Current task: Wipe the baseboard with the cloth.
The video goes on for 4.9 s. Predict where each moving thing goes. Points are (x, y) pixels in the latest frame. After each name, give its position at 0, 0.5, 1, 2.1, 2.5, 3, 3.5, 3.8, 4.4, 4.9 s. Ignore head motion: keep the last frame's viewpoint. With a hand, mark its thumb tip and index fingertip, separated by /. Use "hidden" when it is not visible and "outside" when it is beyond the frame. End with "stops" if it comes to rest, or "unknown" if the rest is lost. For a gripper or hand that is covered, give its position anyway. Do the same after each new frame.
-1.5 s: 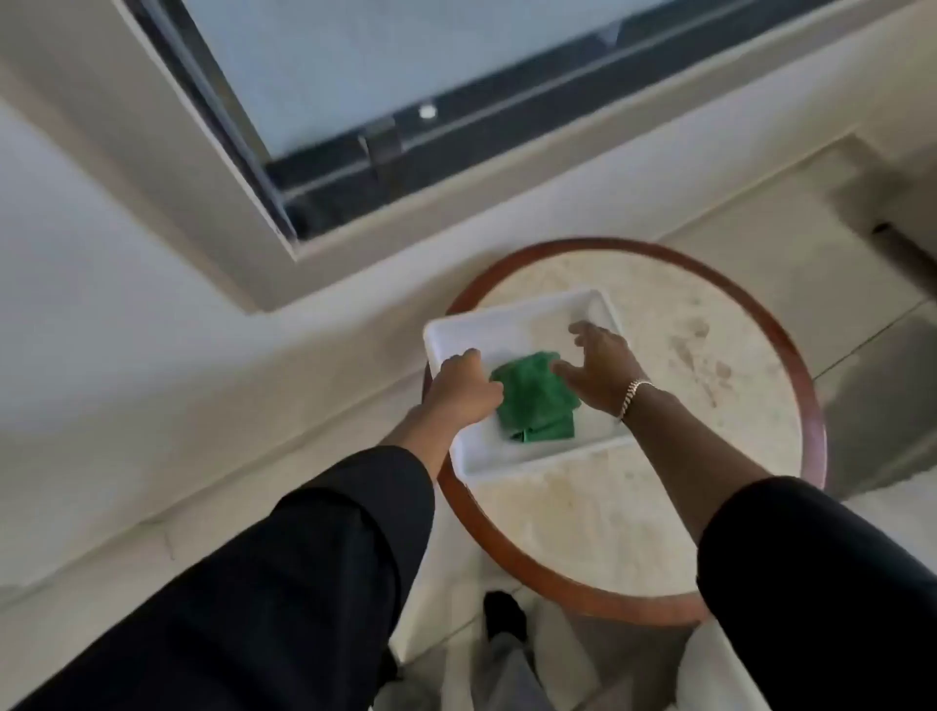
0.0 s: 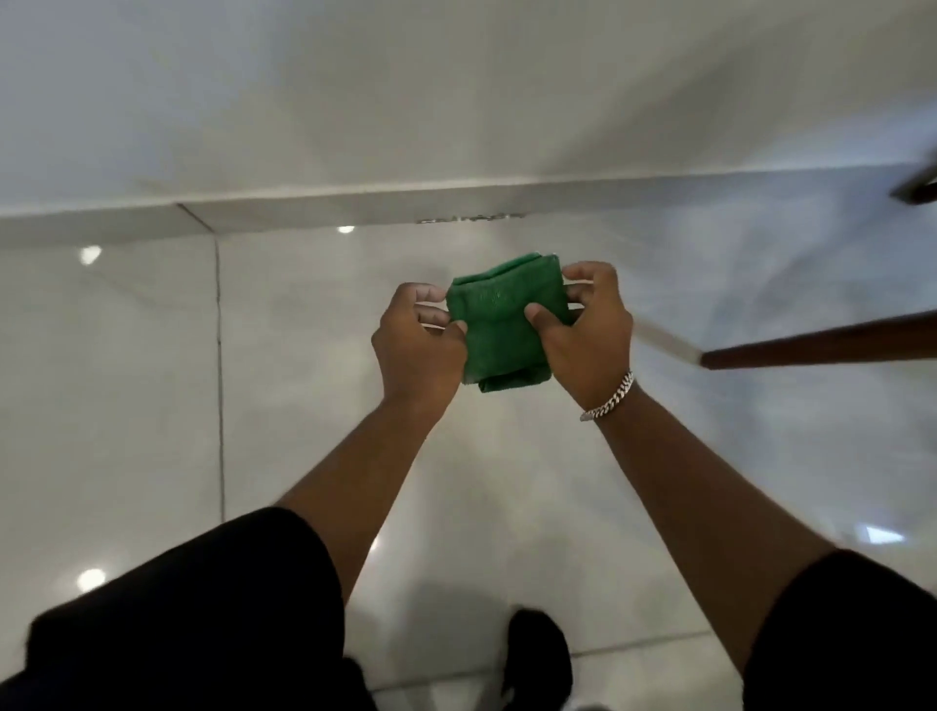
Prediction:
green cloth: (507, 323) (474, 254) (502, 237) (516, 227) (447, 237) (404, 236) (513, 229) (375, 239) (477, 229) (531, 228)
left hand: (456, 324)/(443, 296) (400, 308)/(375, 261) (403, 307)/(375, 258) (364, 314)/(329, 263) stops
right hand: (531, 308)/(564, 274) (452, 265)/(482, 241) (471, 233)/(515, 222) (502, 225)/(532, 218) (442, 233)/(458, 221) (398, 239)/(411, 237) (510, 228)/(517, 229) (369, 243)/(384, 240) (478, 229)/(487, 230) (529, 223)/(542, 224)

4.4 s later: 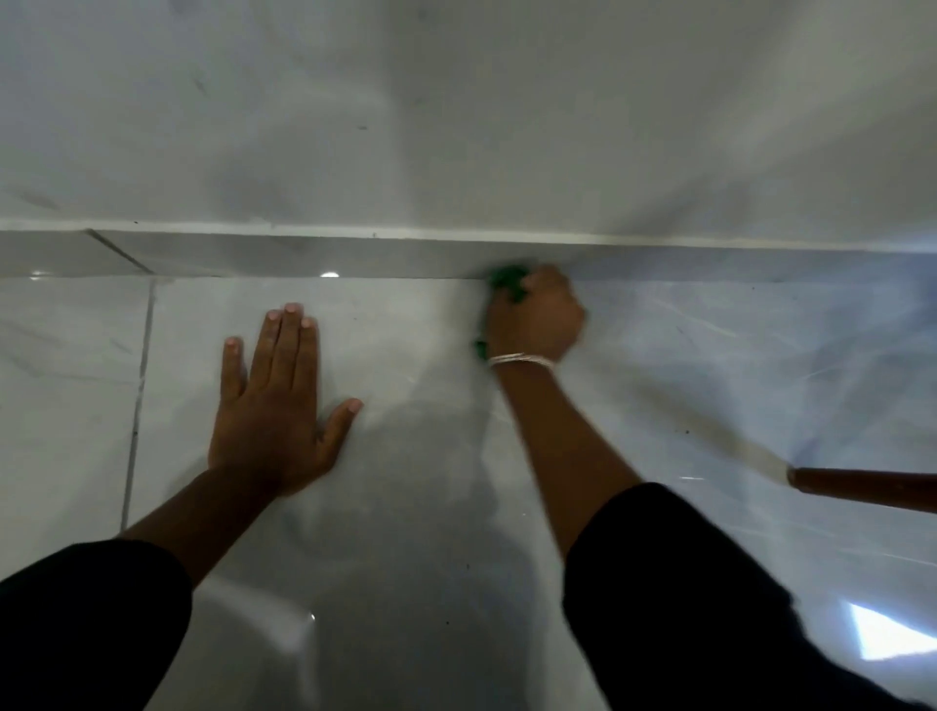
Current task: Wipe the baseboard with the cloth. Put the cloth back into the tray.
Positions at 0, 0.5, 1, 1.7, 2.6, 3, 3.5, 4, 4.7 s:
green cloth: (512, 289) (581, 293) (616, 300) (525, 303) (609, 303) (399, 287) (505, 294) (375, 367) hidden
left hand: (350, 400)/(303, 324) (350, 402)/(304, 323) (353, 402)/(307, 324) (350, 401)/(306, 322) (351, 400)/(305, 322) (353, 398)/(307, 324) (348, 398)/(307, 322) (308, 431)/(302, 381) unknown
right hand: (514, 288)/(524, 291) (579, 286)/(595, 288) (575, 318)/(602, 292) (487, 326)/(503, 296) (585, 326)/(594, 297) (380, 323)/(376, 301) (465, 326)/(467, 300) (351, 412)/(343, 383) unknown

